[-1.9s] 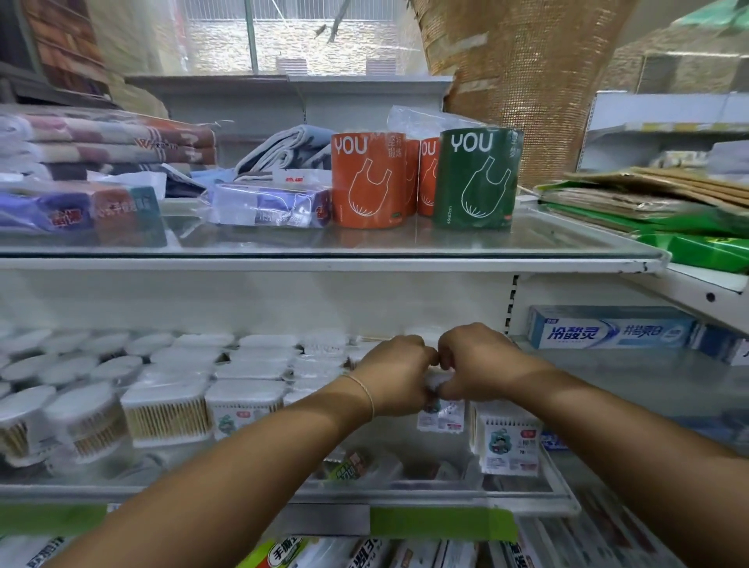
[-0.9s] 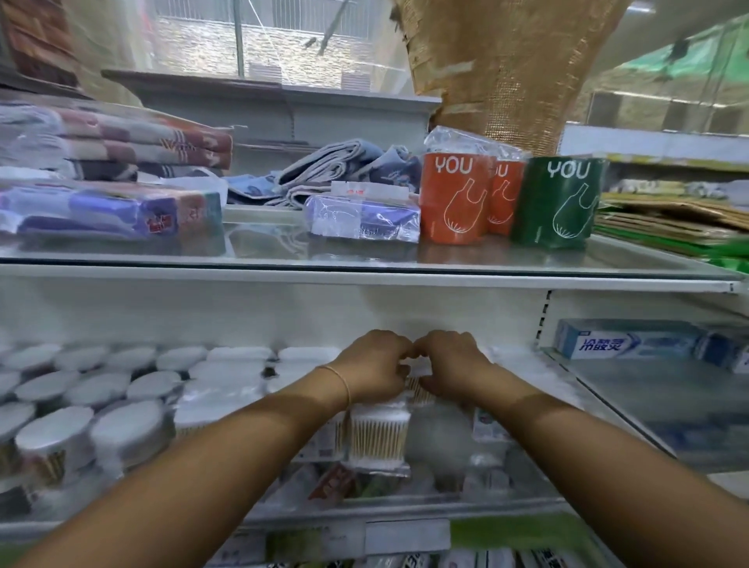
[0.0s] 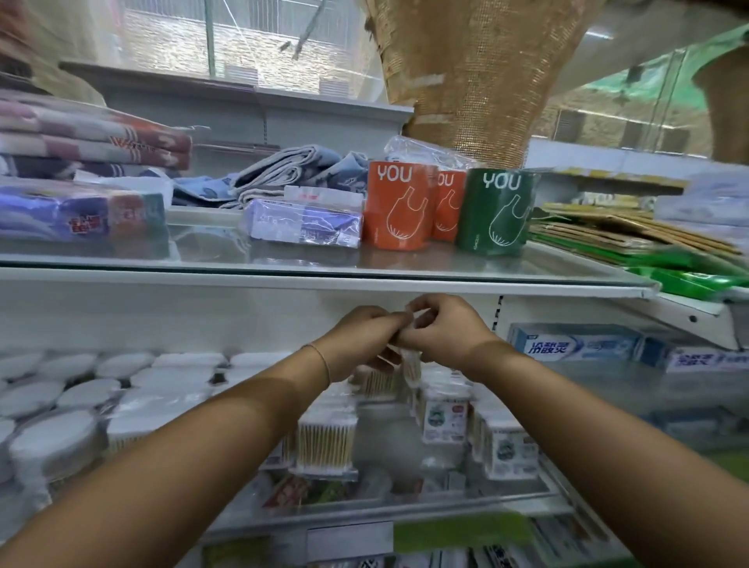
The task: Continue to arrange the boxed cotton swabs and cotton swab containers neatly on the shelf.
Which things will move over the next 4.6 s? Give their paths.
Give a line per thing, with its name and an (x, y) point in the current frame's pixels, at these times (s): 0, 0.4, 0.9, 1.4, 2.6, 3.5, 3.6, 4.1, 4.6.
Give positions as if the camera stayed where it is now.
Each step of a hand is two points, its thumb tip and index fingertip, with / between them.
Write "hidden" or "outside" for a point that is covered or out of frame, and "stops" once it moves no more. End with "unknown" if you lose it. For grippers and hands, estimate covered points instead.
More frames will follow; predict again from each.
small cotton swab pack: (392, 355) (411, 379) (423, 393) (450, 426) stops
small cotton swab pack: (380, 384) (380, 384) hidden hidden hidden (379, 381) (378, 373) (399, 335) (416, 349)
left hand: (412, 312)/(411, 336) (420, 324)/(417, 348) (432, 390)/(440, 354) (455, 420)/(456, 385) (428, 387)/(418, 367) (360, 373)/(362, 373) (364, 356)/(368, 352) (391, 303)/(398, 325) (400, 343)/(406, 331)
right hand: (395, 333)/(404, 313) (409, 348)/(411, 333) (441, 366)/(439, 364) (463, 423)/(460, 395) (422, 380)/(422, 351) (372, 371)/(368, 362) (369, 364)/(370, 354) (388, 313)/(400, 318) (430, 309)/(428, 329)

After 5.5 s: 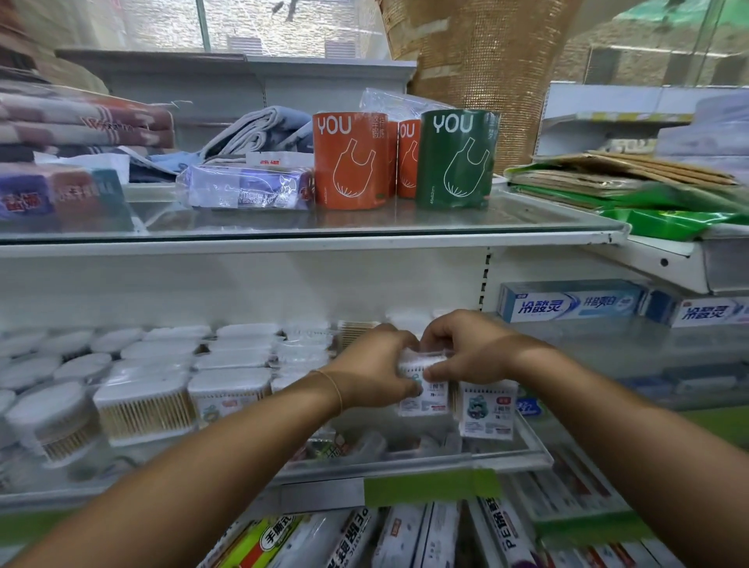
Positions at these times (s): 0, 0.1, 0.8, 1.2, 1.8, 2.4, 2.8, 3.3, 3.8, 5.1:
small cotton swab pack: (424, 384) (427, 389) (438, 401) (439, 386) (428, 402) (428, 402) (428, 402) (428, 402) (428, 402) hidden
small cotton swab pack: (355, 336) (355, 336) (355, 336) (355, 336) (367, 337) (374, 330) (365, 300) (363, 297) (370, 309) (439, 413)
left hand: (425, 382)/(424, 343) (428, 388)/(428, 347) (425, 395)/(433, 352) (428, 394)/(432, 351) (358, 319)/(356, 324) (362, 325)/(361, 328) (355, 296)/(352, 296) (336, 303)/(351, 292) (353, 299)/(359, 272) (444, 411)/(443, 368)
right hand: (423, 371)/(420, 353) (426, 375)/(424, 360) (430, 392)/(422, 364) (430, 385)/(423, 354) (426, 338)/(418, 307) (431, 326)/(413, 309) (397, 290)/(384, 285) (376, 298)/(378, 291) (384, 327)/(394, 291) (487, 431)/(450, 333)

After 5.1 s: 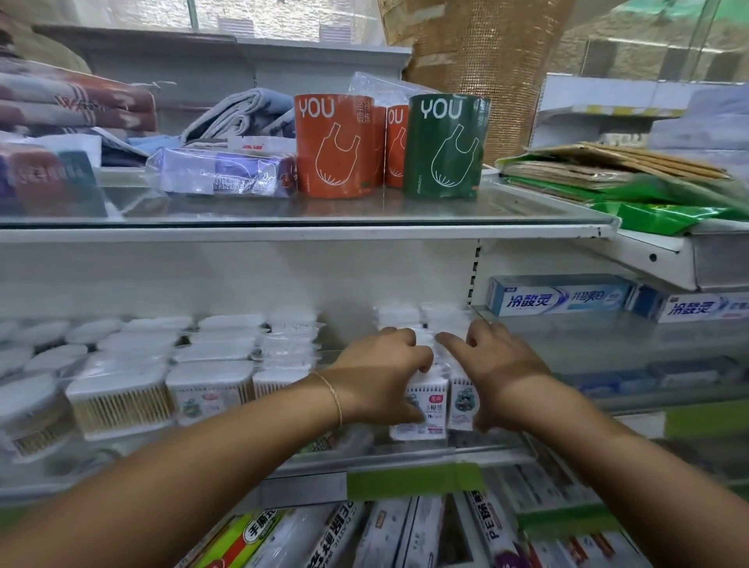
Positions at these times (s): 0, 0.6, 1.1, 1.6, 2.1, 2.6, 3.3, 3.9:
small cotton swab pack: (280, 383) (280, 383) (280, 383) (264, 406) (267, 415) (284, 358) (339, 311) (347, 325)
left hand: (429, 405)/(429, 362) (437, 402)/(425, 368) (360, 362)/(363, 342) (260, 366)/(285, 359) (262, 378)/(281, 374) (277, 298)/(286, 334) (334, 310)/(331, 266) (328, 318)/(324, 320)
right hand: (472, 425)/(437, 326) (460, 424)/(432, 319) (364, 368)/(345, 303) (281, 385)/(280, 358) (285, 401)/(280, 381) (311, 357)/(294, 344) (346, 299)/(344, 267) (350, 323)/(351, 307)

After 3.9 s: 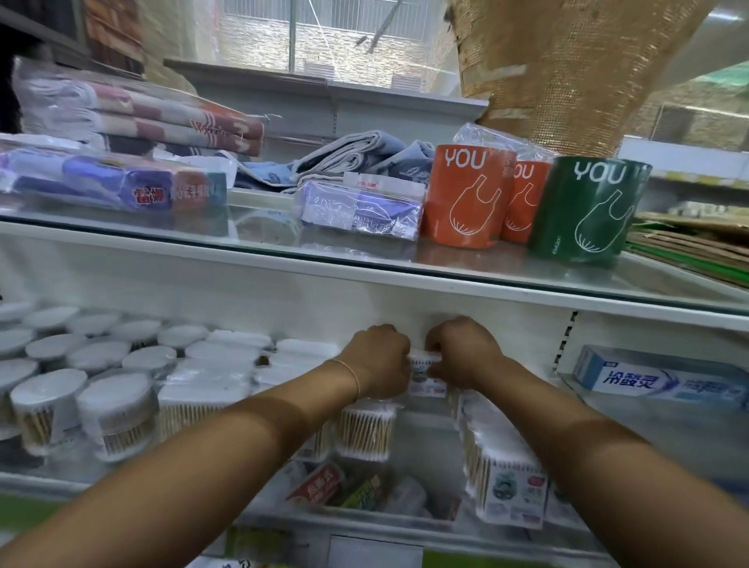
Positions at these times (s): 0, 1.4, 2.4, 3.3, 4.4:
small cotton swab pack: (365, 430) (398, 429) (438, 326) (432, 389) hidden
left hand: (409, 361)/(402, 362) (400, 415)/(403, 397) (425, 334)/(395, 307) (434, 379)/(443, 360) (368, 375)/(368, 380)
right hand: (426, 369)/(428, 352) (430, 367)/(415, 369) (465, 331)/(465, 325) (457, 355)/(461, 340) (368, 409)/(369, 383)

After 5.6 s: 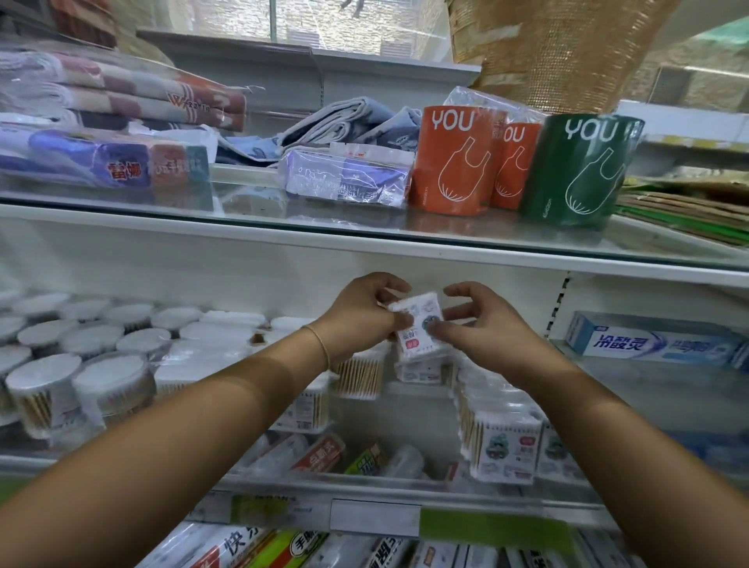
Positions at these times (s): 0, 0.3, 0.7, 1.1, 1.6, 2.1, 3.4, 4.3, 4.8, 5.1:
small cotton swab pack: (417, 324) (430, 300) (428, 360) (427, 376) (427, 380) (426, 379) (434, 377) (434, 377) hidden hidden
small cotton swab pack: (360, 372) (360, 372) (360, 372) hidden hidden hidden (418, 319) (430, 310) (438, 387) (440, 392)
left hand: (408, 321)/(410, 295) (413, 309)/(405, 290) (414, 347)/(415, 317) (413, 358)/(416, 342) (405, 351)/(417, 342) (393, 372)/(402, 358) (380, 260)/(375, 288) (410, 318)/(401, 281) (417, 367)/(420, 348) (418, 363)/(419, 360)
right hand: (429, 323)/(442, 291) (437, 314)/(454, 286) (435, 356)/(425, 326) (430, 362)/(416, 342) (426, 366)/(416, 352) (421, 362)/(420, 354) (407, 326)/(414, 303) (428, 326)/(443, 303) (425, 374)/(421, 355) (436, 379)/(429, 355)

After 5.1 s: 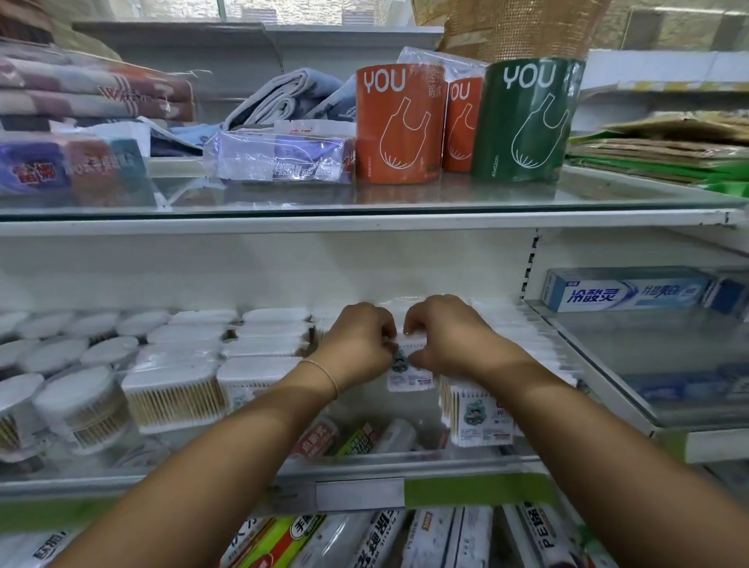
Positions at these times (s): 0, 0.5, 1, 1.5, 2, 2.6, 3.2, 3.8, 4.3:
small cotton swab pack: (340, 347) (340, 347) (351, 342) (346, 305) (388, 300) (380, 314) (409, 374) (409, 371) (404, 384)
left hand: (392, 339)/(394, 337) (370, 307)/(369, 300) (337, 331)/(346, 317) (354, 297)/(353, 291) (396, 332)/(390, 268) (376, 302)/(373, 285) (417, 354)/(419, 321) (412, 372)/(413, 318) (329, 326)/(332, 308)
right hand: (412, 353)/(404, 330) (393, 332)/(395, 308) (372, 334)/(373, 319) (381, 278)/(372, 280) (403, 299)/(404, 282) (409, 309)/(417, 282) (412, 352)/(405, 322) (416, 344)/(403, 321) (378, 312)/(376, 300)

